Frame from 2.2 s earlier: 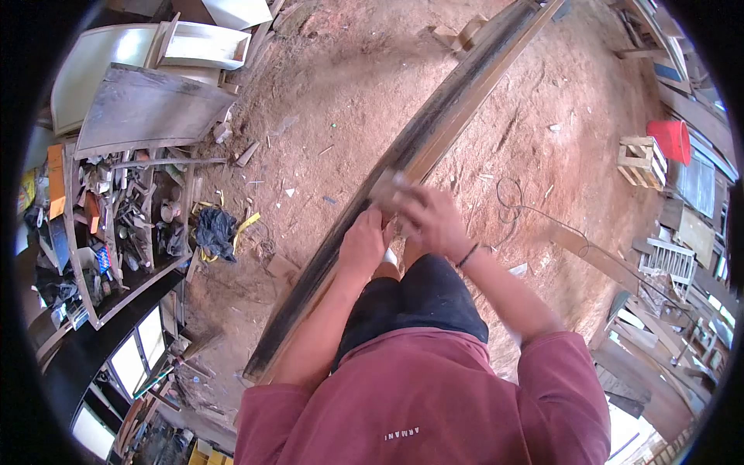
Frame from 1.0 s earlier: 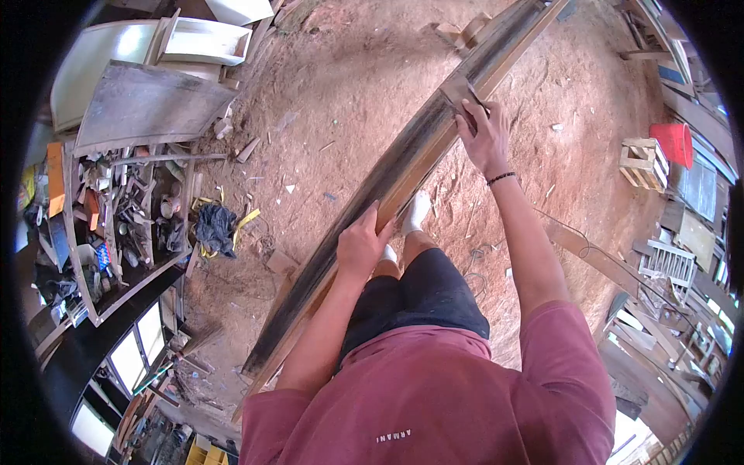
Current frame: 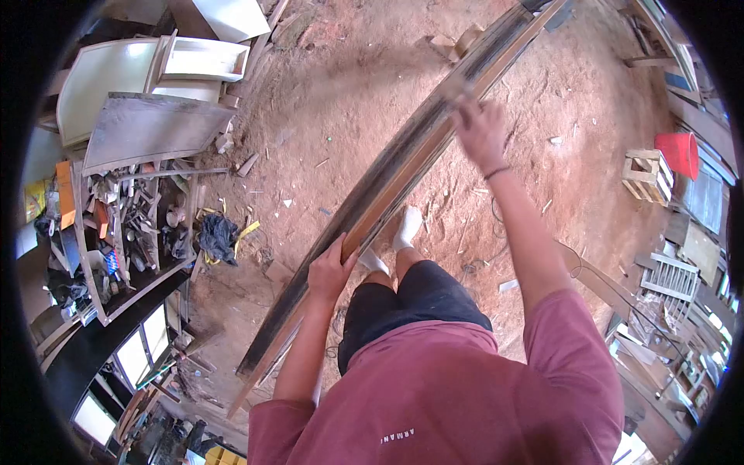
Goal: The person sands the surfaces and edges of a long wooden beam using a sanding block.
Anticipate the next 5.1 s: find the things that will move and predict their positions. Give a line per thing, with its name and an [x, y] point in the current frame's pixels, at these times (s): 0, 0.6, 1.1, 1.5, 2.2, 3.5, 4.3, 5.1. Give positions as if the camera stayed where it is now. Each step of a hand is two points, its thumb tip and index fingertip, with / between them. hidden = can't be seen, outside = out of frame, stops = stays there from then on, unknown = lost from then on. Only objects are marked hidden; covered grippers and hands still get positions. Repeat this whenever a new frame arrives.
wooden sanding block: [458, 94] [499, 45] [348, 229] [377, 199] [375, 196] [522, 244] [565, 192] [512, 217]
long light-brown wooden beam: [418, 164] [415, 159] [399, 176] [406, 167] [403, 161] [407, 140] stops
left hand: [355, 252]/[341, 233] [356, 254]/[342, 235] [354, 252]/[339, 238] [346, 254]/[343, 230] [357, 260]/[354, 229] [468, 147]/[470, 100] [515, 85]/[518, 47] [402, 205]/[404, 164]
right hand: [452, 117]/[452, 98] [496, 57]/[503, 46] [361, 253]/[355, 236] [379, 222]/[384, 203] [380, 219]/[385, 197] [517, 258]/[526, 249] [562, 207]/[570, 201] [511, 226]/[519, 210]

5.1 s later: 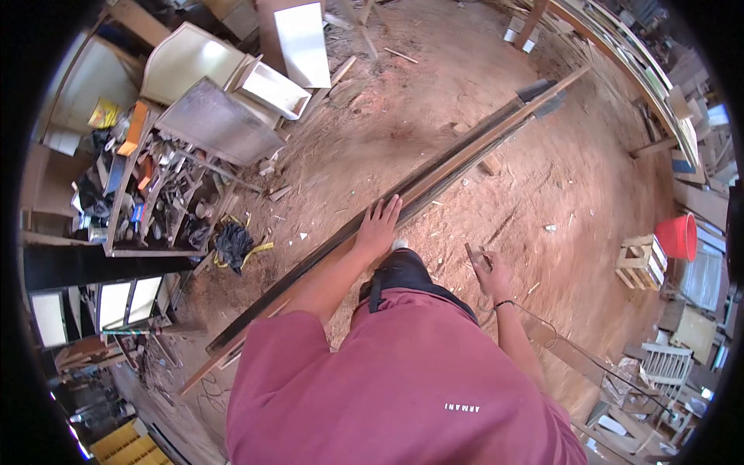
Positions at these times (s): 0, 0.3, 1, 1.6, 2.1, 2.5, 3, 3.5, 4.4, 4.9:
wooden sanding block: [478, 258] [435, 239] [362, 219] [364, 218] [380, 208] [390, 207] [338, 241] [366, 216] [380, 206] [375, 212]
long light-brown wooden beam: [401, 206] [401, 206] [401, 206] [401, 206] [401, 206] [276, 302] [331, 261] [348, 250] [356, 248] [348, 253]
left hand: [391, 232]/[397, 198] [360, 260]/[363, 226] [285, 314]/[285, 293] [252, 354]/[229, 344] [215, 368]/[201, 370] [237, 334]/[230, 330] [293, 306]/[282, 294] stops
right hand: [475, 265]/[485, 254] [436, 251]/[445, 234] [365, 233]/[359, 214] [367, 231]/[364, 212] [380, 221]/[383, 202] [390, 223]/[389, 205] [339, 258]/[339, 240] [362, 235]/[363, 218] [378, 222]/[380, 203] [373, 226]/[375, 211]

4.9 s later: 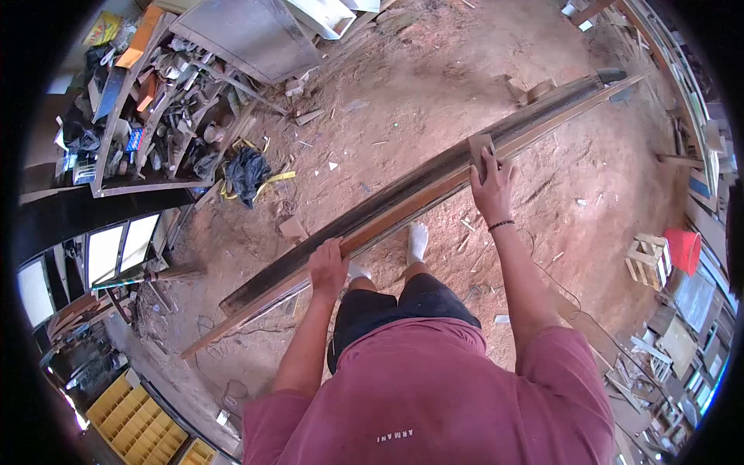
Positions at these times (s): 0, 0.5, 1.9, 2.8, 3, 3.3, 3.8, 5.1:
wooden sanding block: [482, 152] [472, 159] [436, 188] [428, 189] [383, 231] [411, 204] [534, 205] [284, 288]
long light-brown wooden beam: [430, 193] [418, 200] [414, 203] [413, 203] [421, 199] [422, 198] [446, 181] [366, 236]
left hand: [346, 257]/[339, 239] [349, 254]/[341, 238] [349, 253]/[340, 237] [350, 253]/[340, 236] [349, 253]/[341, 237] [350, 253]/[340, 238] [395, 248]/[391, 209] [264, 317]/[249, 293]
right hand: [476, 168]/[483, 151] [465, 173]/[476, 154] [454, 188]/[437, 176] [448, 187]/[431, 176] [403, 228]/[387, 218] [433, 202]/[416, 192] [537, 222]/[543, 199] [308, 290]/[284, 276]

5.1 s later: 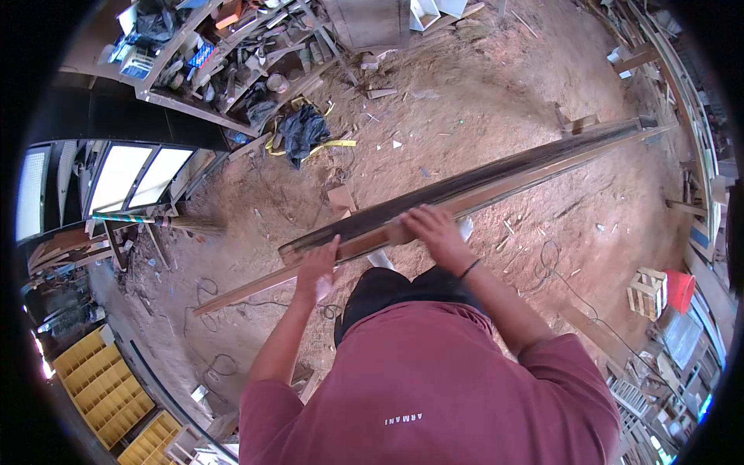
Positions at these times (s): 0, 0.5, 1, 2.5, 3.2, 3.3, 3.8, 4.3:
wooden sanding block: [399, 230] [505, 185] [359, 259] [495, 175] [547, 178] [551, 166] [547, 166] [541, 165]
long light-brown wooden beam: [457, 206] [444, 210] [448, 206] [488, 193] [496, 184] [503, 183] stops
left hand: [345, 268]/[335, 236] [323, 269]/[315, 252] [320, 267]/[316, 250] [326, 268]/[318, 246] [329, 278]/[324, 243] [336, 279]/[332, 242] [460, 233]/[478, 197] [449, 228]/[472, 195]
right hand: [425, 237]/[405, 216] [516, 192]/[508, 175] [374, 263]/[362, 248] [485, 190]/[505, 180] [535, 186]/[556, 182] [542, 173]/[563, 169] [538, 176]/[557, 171] [532, 177]/[553, 167]

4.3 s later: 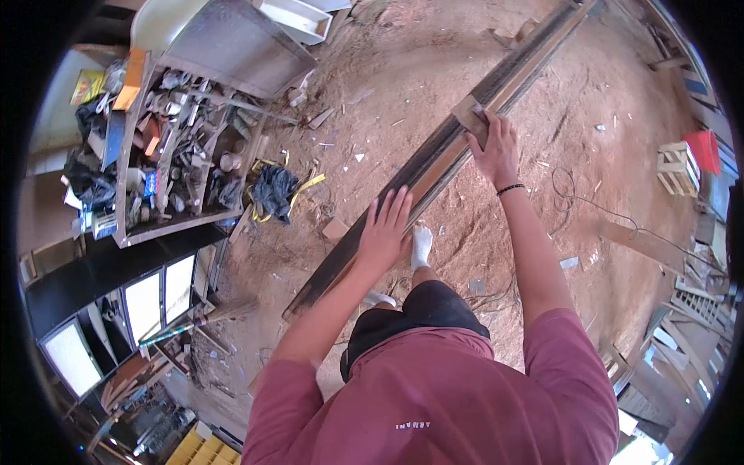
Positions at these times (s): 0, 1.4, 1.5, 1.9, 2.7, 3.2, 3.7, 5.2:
wooden sanding block: [471, 117] [298, 321] [325, 277] [290, 336] [273, 363] [313, 300] [330, 286] [403, 177]
long light-brown wooden beam: [448, 159] [380, 239] [383, 236] [382, 241] [382, 244] [384, 240] [394, 228] [417, 202]
left hand: [407, 237]/[407, 195] [276, 365]/[269, 357] [278, 366]/[270, 358] [277, 366]/[269, 356] [275, 367]/[269, 358] [275, 366]/[269, 358] [275, 366]/[269, 358] [353, 310]/[330, 283]
right hand: [468, 135]/[485, 110] [309, 331]/[304, 314] [330, 288]/[335, 272] [303, 350]/[295, 336] [284, 370]/[275, 360] [319, 315]/[321, 304] [333, 299]/[339, 288] [405, 193]/[416, 169]

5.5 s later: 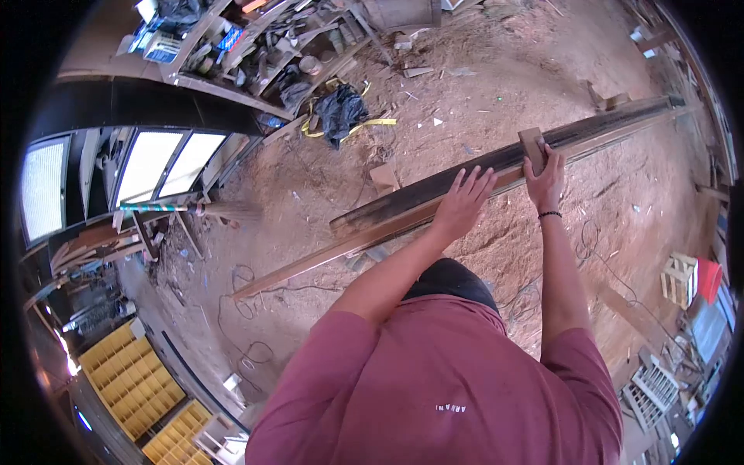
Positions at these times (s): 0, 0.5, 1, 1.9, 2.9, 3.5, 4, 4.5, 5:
wooden sanding block: [534, 149] [533, 148] [502, 166] [365, 229] [459, 182] [460, 186] [318, 248] [326, 249] [318, 253]
long light-brown wooden beam: [500, 180] [500, 180] [493, 184] [496, 180] [490, 181] [484, 184] [471, 192] [468, 194] [485, 184]
left hand: [484, 215]/[493, 174] [408, 252]/[409, 216] [371, 265]/[364, 235] [357, 249]/[345, 240] [357, 250]/[344, 241] [334, 262]/[330, 244] [291, 282]/[293, 259] [310, 273]/[307, 254] [311, 273]/[307, 258]
right hand: [527, 158]/[546, 144] [527, 157]/[547, 144] [496, 178]/[514, 162] [378, 241]/[386, 221] [455, 200]/[472, 183] [451, 198]/[475, 185] [319, 263]/[330, 247] [326, 265]/[336, 246] [324, 267]/[331, 251]

